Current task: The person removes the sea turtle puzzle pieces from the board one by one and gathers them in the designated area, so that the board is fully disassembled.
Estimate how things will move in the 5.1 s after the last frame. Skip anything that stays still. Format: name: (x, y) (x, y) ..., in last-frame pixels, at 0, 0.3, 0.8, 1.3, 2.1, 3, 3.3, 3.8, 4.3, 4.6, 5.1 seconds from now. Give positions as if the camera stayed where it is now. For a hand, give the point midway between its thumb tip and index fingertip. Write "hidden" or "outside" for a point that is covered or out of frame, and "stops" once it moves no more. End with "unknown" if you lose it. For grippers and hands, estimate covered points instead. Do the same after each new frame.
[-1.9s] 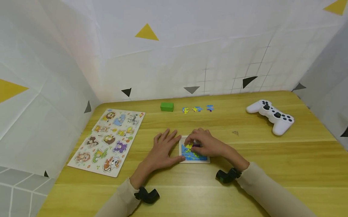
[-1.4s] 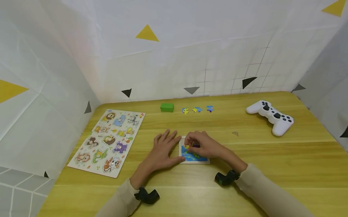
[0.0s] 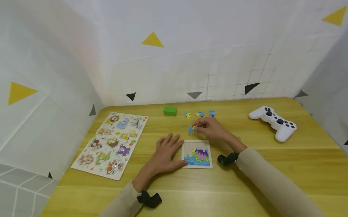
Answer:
blue and yellow puzzle piece: (192, 130) (191, 126) (190, 125) stops
right hand: (197, 128) (195, 124) (194, 122) (194, 124) (193, 124) (193, 122) (196, 122) (199, 138) (198, 153) stops

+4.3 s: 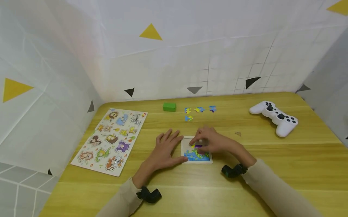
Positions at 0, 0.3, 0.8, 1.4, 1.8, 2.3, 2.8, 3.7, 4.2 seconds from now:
yellow, green and purple puzzle piece: (196, 148) (196, 148) (196, 148) (196, 148) (196, 148) (196, 148) (196, 148) (196, 143) (198, 139)
right hand: (198, 149) (198, 149) (197, 148) (197, 149) (197, 150) (197, 150) (197, 149) (197, 142) (200, 138)

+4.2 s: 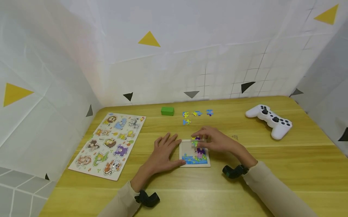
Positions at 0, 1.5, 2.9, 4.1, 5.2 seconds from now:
yellow, green and purple puzzle piece: (195, 142) (198, 128) (197, 122) stops
right hand: (198, 141) (201, 127) (200, 122) (202, 126) (203, 150)

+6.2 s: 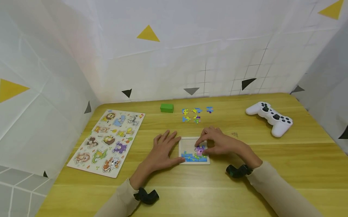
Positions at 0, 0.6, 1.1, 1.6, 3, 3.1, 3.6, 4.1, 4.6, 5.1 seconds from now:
purple and pink puzzle piece: (200, 150) (200, 149) (200, 150) (200, 149) (200, 146) (200, 146) (202, 141) (205, 137) (208, 131) (208, 126)
right hand: (203, 151) (203, 151) (203, 151) (203, 152) (203, 148) (203, 147) (205, 143) (208, 138) (211, 132) (211, 128)

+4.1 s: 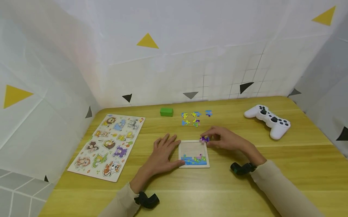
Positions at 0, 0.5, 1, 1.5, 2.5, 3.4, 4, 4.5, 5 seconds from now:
purple and pink puzzle piece: (204, 140) (207, 135) (208, 130) (208, 127) (208, 123) stops
right hand: (208, 141) (210, 135) (210, 131) (210, 128) (211, 124) (211, 122) (212, 120) (212, 126) (207, 134)

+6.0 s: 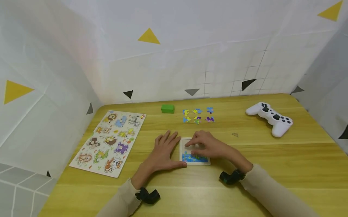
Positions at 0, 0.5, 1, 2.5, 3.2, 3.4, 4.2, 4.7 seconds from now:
blue corner puzzle piece: (186, 158) (186, 158) (187, 158) (187, 158) (187, 156) (188, 155) (190, 149) (191, 139)
right hand: (192, 151) (189, 156) (190, 156) (189, 155) (190, 152) (191, 150) (193, 144) (194, 134)

